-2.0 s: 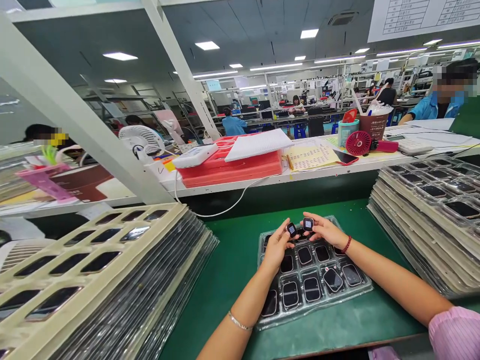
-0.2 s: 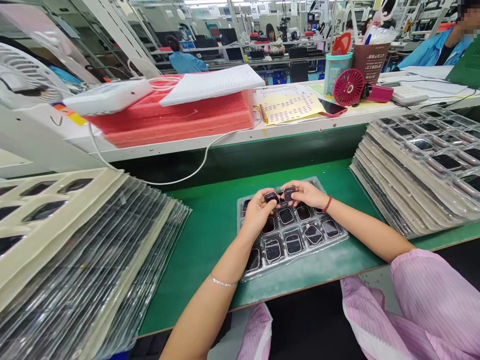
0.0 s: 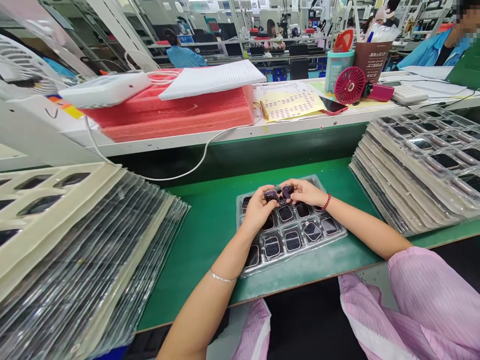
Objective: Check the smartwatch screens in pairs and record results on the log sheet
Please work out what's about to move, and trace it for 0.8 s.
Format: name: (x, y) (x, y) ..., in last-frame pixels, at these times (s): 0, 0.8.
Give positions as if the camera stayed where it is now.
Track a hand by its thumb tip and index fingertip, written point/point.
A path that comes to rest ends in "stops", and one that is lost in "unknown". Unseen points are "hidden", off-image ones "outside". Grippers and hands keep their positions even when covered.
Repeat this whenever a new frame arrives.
black square smartwatch: (287, 191) (316, 180)
right hand: (290, 199)/(280, 188) (314, 186)/(309, 179)

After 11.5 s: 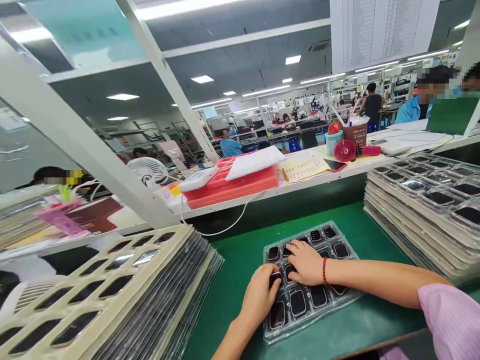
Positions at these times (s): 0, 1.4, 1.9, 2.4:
black square smartwatch: (275, 280) hidden hidden (287, 259)
black square smartwatch: (291, 272) (300, 248) (298, 246) (297, 244)
right hand: (288, 279)/(290, 264) (302, 254)/(297, 250) (301, 253)/(295, 250) (299, 252)/(292, 252)

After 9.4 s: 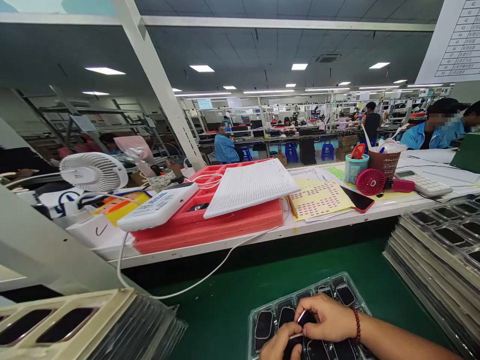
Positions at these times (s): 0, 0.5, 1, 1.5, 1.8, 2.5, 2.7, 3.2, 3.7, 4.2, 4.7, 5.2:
black square smartwatch: hidden hidden hidden (288, 319) (293, 313) (288, 324) (283, 300) (288, 277) (295, 273) (294, 275) (294, 285) (293, 285)
black square smartwatch: (306, 320) (305, 318) (305, 308) (311, 311) (312, 309) (309, 305) (303, 280) (323, 272) (308, 258) (312, 261) (318, 268) (317, 271)
right hand: (304, 336)/(295, 326) (302, 337)/(292, 321) (298, 328)/(294, 316) (307, 329)/(304, 319) (304, 316)/(305, 308) (306, 318)/(299, 303) (306, 287)/(295, 273) (331, 266)/(306, 260) (314, 260)/(298, 250) (318, 272)/(300, 249) (316, 266)/(304, 263) (314, 272)/(303, 265)

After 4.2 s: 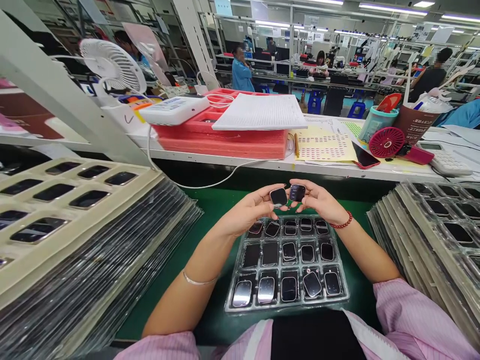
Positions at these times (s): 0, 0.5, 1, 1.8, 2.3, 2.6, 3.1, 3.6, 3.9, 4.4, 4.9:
black square smartwatch: (278, 197) (277, 203) (276, 203) (276, 204) (276, 208) (275, 204) (275, 202) (274, 199) (275, 200) (276, 201) (284, 217)
black square smartwatch: (297, 193) (300, 198) (299, 200) (298, 203) (299, 207) (298, 202) (297, 197) (300, 197) (298, 198) (298, 197) (311, 211)
left hand: (280, 204)/(285, 186) (280, 202)/(286, 197) (284, 206)/(285, 195) (283, 206)/(285, 199) (282, 207)/(285, 200) (285, 203)/(285, 201) (285, 209)/(285, 196) (278, 210)/(283, 191) (281, 210)/(284, 193) (283, 210)/(285, 192) (291, 229)/(294, 209)
right hand: (299, 202)/(289, 182) (299, 196)/(289, 192) (296, 200)/(289, 194) (294, 201)/(287, 198) (293, 202)/(287, 198) (293, 200)/(287, 198) (297, 205)/(288, 188) (298, 205)/(291, 192) (297, 208)/(288, 193) (295, 206)/(288, 191) (308, 226)/(302, 203)

